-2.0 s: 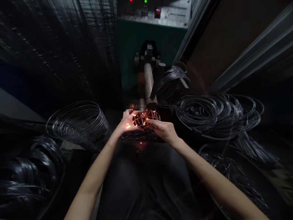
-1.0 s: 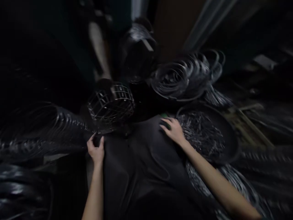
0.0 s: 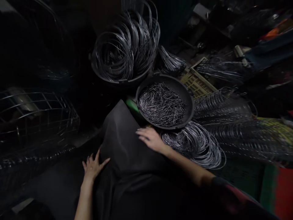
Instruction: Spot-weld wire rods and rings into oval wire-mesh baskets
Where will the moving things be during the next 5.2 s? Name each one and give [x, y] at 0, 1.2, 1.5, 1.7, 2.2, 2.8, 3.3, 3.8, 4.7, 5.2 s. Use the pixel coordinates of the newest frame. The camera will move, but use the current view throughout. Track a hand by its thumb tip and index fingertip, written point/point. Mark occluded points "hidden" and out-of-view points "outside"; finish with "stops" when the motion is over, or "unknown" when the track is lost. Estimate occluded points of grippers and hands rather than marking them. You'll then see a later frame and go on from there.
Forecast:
oval wire-mesh basket: [34, 121] [53, 125] [54, 123] [52, 129] [63, 142] [72, 131] [69, 129] [65, 131] [56, 122] [49, 122]
oval metal grid welding jig: [34, 126] [55, 129] [56, 128] [52, 134] [61, 149] [71, 137] [67, 135] [64, 136] [56, 128] [50, 127]
left hand: [109, 159]/[99, 151] [35, 167]/outside [34, 158]/outside [28, 164]/outside [48, 173]/[18, 165] [55, 159]/[26, 148] [51, 158]/[17, 146] [48, 156]/[11, 142] [28, 141]/outside [30, 157]/outside

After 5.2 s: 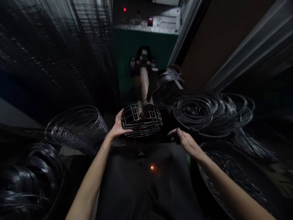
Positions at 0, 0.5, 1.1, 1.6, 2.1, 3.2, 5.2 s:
oval wire-mesh basket: [142, 120] [143, 125] [144, 132] [147, 133] [148, 132] [143, 128] [147, 135]
oval metal grid welding jig: [142, 123] [143, 128] [145, 135] [147, 136] [148, 134] [143, 131] [146, 139]
right hand: [178, 128]/[170, 136] [174, 152]/[171, 151] [164, 151]/[161, 141] [149, 142]/[145, 136] [152, 139]/[145, 135] [151, 123]/[149, 122] [235, 168]/[236, 167]

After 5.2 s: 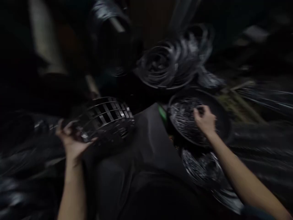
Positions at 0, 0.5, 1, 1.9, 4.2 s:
oval wire-mesh basket: [103, 121] [109, 124] [106, 122] [99, 114] [96, 109]
oval metal grid welding jig: [104, 126] [111, 128] [108, 126] [100, 117] [99, 112]
short wire rod: [198, 112] [142, 123] [108, 125] [97, 114] hidden
left hand: [101, 139]/[68, 118] [113, 136]/[97, 117] [110, 136]/[98, 119] [102, 126]/[89, 109] [91, 123]/[66, 107]
right hand: [193, 110]/[194, 109] [144, 129]/[144, 125] [116, 131]/[108, 127] [106, 119]/[98, 117] [145, 130]/[147, 128]

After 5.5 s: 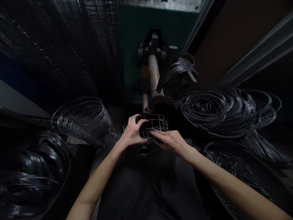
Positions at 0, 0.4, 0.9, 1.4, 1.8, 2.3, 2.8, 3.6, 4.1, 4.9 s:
oval wire-mesh basket: [146, 128] [146, 124] [147, 127] [145, 122] [143, 116] [142, 116] [143, 115] [57, 109] [75, 124] [79, 116]
oval metal grid welding jig: [147, 131] [146, 127] [146, 131] [144, 125] [143, 119] [143, 119] [143, 118] [153, 129] [160, 148] [150, 159]
left hand: [147, 140]/[148, 121] [147, 135]/[146, 117] [147, 132]/[145, 112] [146, 124]/[144, 104] [146, 117]/[143, 98] [134, 102]/[136, 100] [138, 103]/[139, 102] [33, 88]/[35, 85] [85, 121]/[89, 120] [135, 142]/[134, 137]
right hand: [155, 138]/[149, 132] [154, 132]/[148, 126] [153, 131]/[148, 125] [154, 120]/[152, 119] [154, 112]/[155, 111] [156, 98]/[153, 99] [154, 96]/[151, 96] [160, 116]/[156, 118] [191, 139]/[184, 136] [185, 65]/[181, 67]

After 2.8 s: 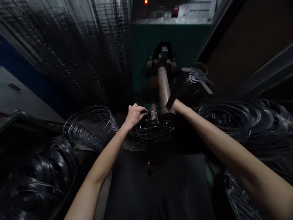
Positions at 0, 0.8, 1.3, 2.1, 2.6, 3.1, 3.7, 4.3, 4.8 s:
oval wire-mesh basket: [151, 126] [66, 122] [83, 134] [87, 128] stops
oval metal grid welding jig: [151, 130] [163, 145] [173, 178] [160, 179] [163, 192] [166, 189] [160, 185] [161, 179] [161, 179]
large oval wire ring: hidden hidden hidden [189, 88] [234, 141] [168, 176] [161, 186] stops
oval wire base with parallel rods: hidden hidden hidden hidden hidden hidden [193, 116] [168, 141] [163, 156]
left hand: [146, 113]/[146, 113] [48, 103]/[50, 100] [93, 130]/[96, 129] [142, 156]/[141, 150] [147, 148]/[145, 136] [159, 148]/[159, 134] [160, 153]/[161, 154] [180, 142]/[179, 141] [130, 155]/[129, 140]
right hand: [163, 105]/[160, 105] [170, 129]/[165, 131] [212, 166]/[201, 160] [198, 75]/[193, 76] [276, 119]/[260, 115] [199, 171]/[200, 169] [218, 101]/[210, 99] [191, 143]/[181, 134] [214, 163]/[208, 149]

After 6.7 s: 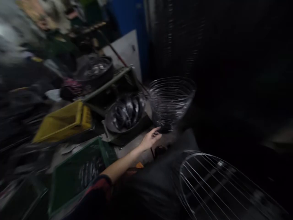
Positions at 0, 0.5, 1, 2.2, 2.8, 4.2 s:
oval wire base with parallel rods: [231, 189] [231, 189] [214, 194] [238, 212] [220, 198] [223, 200]
thin oval wire ring: hidden hidden [119, 125] [231, 204] [222, 198] [225, 200]

